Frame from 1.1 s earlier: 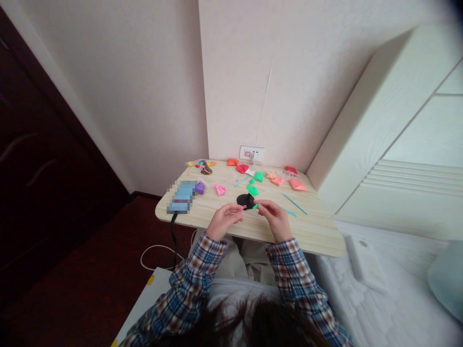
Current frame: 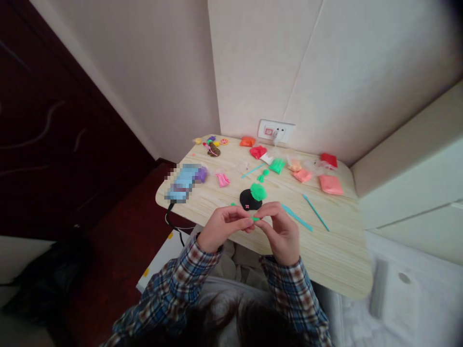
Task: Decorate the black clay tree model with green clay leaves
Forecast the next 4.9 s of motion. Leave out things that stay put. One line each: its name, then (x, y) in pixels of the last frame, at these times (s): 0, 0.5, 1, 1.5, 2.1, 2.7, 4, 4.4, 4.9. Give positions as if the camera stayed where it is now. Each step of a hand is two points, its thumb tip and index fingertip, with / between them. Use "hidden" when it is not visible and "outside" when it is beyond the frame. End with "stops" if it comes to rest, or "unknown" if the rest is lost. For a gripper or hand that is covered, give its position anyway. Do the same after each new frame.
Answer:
small green clay leaf: (255, 219) (235, 216) (242, 208) (257, 217) (261, 213) (250, 208) (252, 215) (246, 208) (236, 197)
left hand: (258, 223)/(253, 225) (234, 213)/(234, 219) (237, 207)/(238, 211) (255, 217)/(252, 221) (260, 212)/(259, 213) (250, 208)/(248, 210) (251, 216)/(252, 217) (247, 207)/(245, 209) (241, 199)/(237, 199)
right hand: (255, 221)/(255, 220) (235, 219)/(233, 216) (247, 211)/(246, 208) (262, 219)/(258, 215) (264, 222)/(258, 208) (256, 224)/(253, 204) (256, 217)/(255, 217) (249, 210)/(249, 212) (283, 211)/(278, 212)

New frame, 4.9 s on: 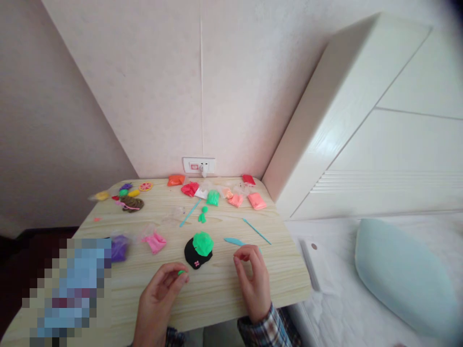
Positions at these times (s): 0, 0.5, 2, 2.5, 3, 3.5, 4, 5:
small green clay leaf: (181, 273) (188, 276) (200, 293) (198, 293) (202, 290) (201, 289) (204, 290) (201, 295)
light blue plastic sculpting knife: (239, 243) (244, 246) (255, 251) (254, 253) (254, 253) (251, 252) (248, 252) (248, 254)
left hand: (187, 275)/(182, 273) (191, 276)/(190, 276) (203, 293)/(207, 283) (200, 293)/(201, 292) (198, 292)/(204, 286) (198, 299)/(204, 283) (199, 304)/(206, 288) (202, 295)/(207, 291)
right hand: (235, 260)/(232, 264) (244, 247)/(242, 243) (251, 253)/(247, 247) (250, 255)/(251, 254) (254, 255)/(245, 248) (253, 254)/(249, 251) (252, 255)/(246, 252) (249, 255)/(243, 257)

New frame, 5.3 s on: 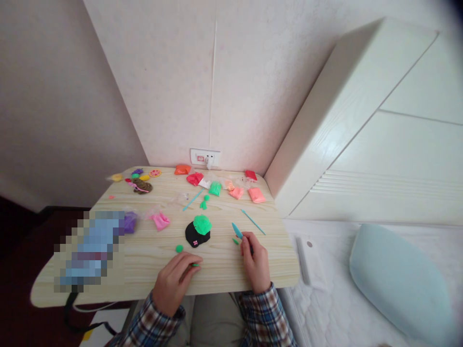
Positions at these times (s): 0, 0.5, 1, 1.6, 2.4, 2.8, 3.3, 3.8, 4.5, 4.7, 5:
light blue plastic sculpting knife: (242, 238) (243, 238) (241, 240) (242, 239) (224, 254) (212, 258) (209, 264) (209, 264) (219, 255) stops
right hand: (244, 238)/(238, 241) (243, 239)/(238, 241) (242, 240)/(238, 242) (242, 242)/(238, 244) (227, 257)/(223, 256) (218, 259)/(213, 261) (214, 264)/(212, 270) (213, 262)/(211, 269) (222, 257)/(218, 258) stops

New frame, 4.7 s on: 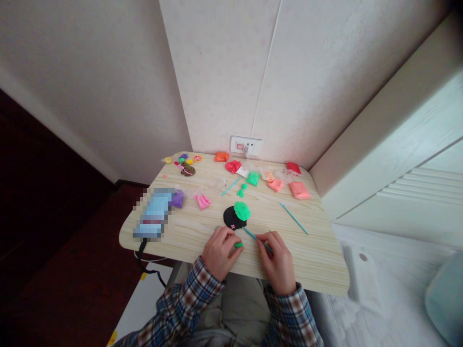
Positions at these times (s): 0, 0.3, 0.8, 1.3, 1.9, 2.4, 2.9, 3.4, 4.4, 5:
left hand: (241, 246)/(240, 244) (241, 246)/(241, 243) (243, 248)/(241, 246) (237, 240)/(233, 235) (221, 230)/(220, 223) (238, 243)/(235, 237) (238, 241)/(239, 240) stops

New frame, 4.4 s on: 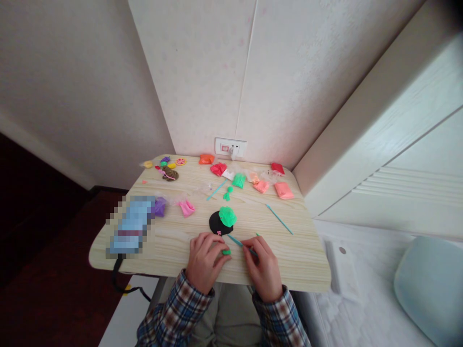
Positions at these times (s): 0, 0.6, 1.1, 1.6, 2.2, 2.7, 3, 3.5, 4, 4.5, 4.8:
light blue plastic sculpting knife: (243, 246) (243, 246) (243, 245) (241, 248) (236, 256) (235, 257) (235, 254) (236, 253) (236, 256) stops
left hand: (228, 254)/(228, 250) (226, 251)/(229, 246) (226, 253)/(227, 249) (221, 251)/(226, 245) (223, 251)/(215, 244) (223, 247)/(215, 244) (225, 253)/(216, 245) (226, 255)/(219, 247) (226, 255)/(223, 252) (223, 253)/(224, 246) (227, 254)/(224, 243)
right hand: (246, 248)/(241, 248) (246, 249)/(241, 249) (246, 248)/(241, 248) (245, 250)/(239, 250) (240, 258)/(234, 262) (239, 258)/(234, 264) (239, 258)/(235, 262) (240, 257)/(235, 259) (240, 258)/(235, 261) stops

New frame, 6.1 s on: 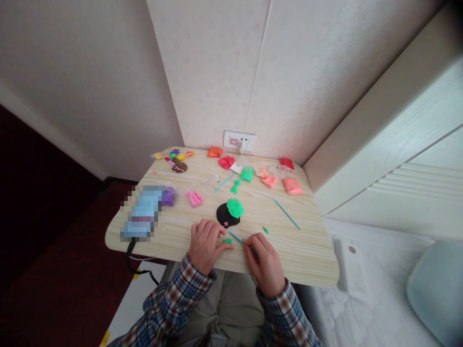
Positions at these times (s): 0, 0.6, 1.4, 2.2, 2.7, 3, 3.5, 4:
light blue plastic sculpting knife: (243, 243) (243, 245) (240, 245) (238, 243) (234, 247) (237, 241) (235, 245) (234, 247)
left hand: (231, 238)/(224, 236) (226, 238)/(219, 237) (231, 238)/(221, 228) (230, 244)/(221, 222) (229, 244)/(220, 222) (228, 247)/(220, 222) (231, 241)/(222, 221) (230, 244)/(225, 228)
right hand: (249, 246)/(244, 251) (248, 248)/(244, 253) (243, 247)/(240, 254) (240, 246)/(237, 252) (239, 246)/(236, 252) (241, 241)/(238, 247) (239, 244)/(237, 251) (239, 247)/(236, 253)

